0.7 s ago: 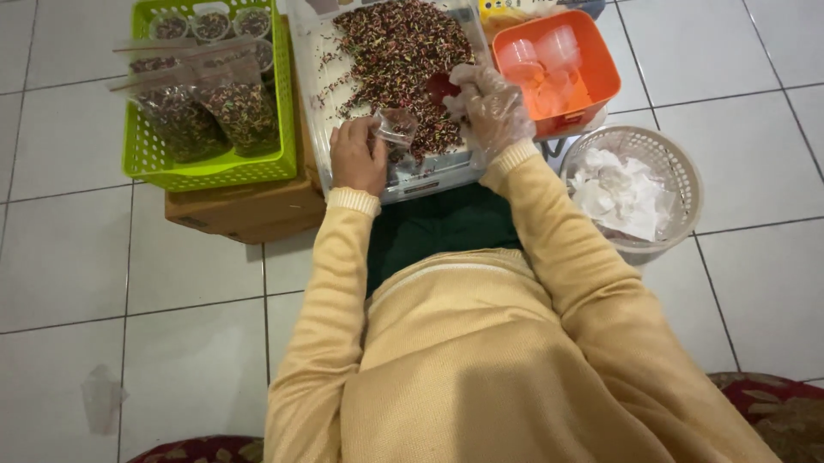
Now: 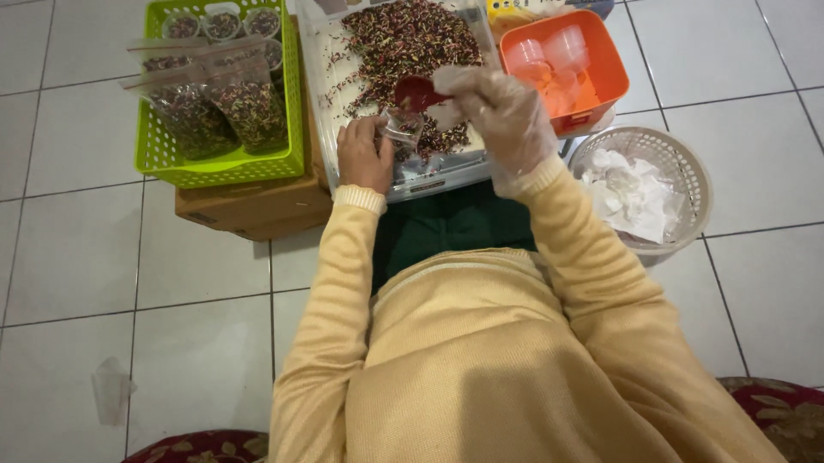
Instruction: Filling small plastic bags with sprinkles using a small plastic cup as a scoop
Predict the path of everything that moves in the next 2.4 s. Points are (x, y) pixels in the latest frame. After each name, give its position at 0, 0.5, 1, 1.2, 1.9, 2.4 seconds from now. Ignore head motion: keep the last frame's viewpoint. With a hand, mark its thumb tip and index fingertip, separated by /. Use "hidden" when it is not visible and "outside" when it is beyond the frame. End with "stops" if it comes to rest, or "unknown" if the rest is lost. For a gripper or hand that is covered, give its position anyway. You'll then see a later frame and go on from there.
dark red plastic scoop: (417, 94) (458, 82) (439, 92) (434, 84) (448, 95) (436, 90)
right hand: (463, 86)/(452, 87) (488, 83)/(468, 79) (479, 78)/(467, 84) (481, 69)/(467, 75) (481, 84)/(467, 89) (483, 76)/(468, 84)

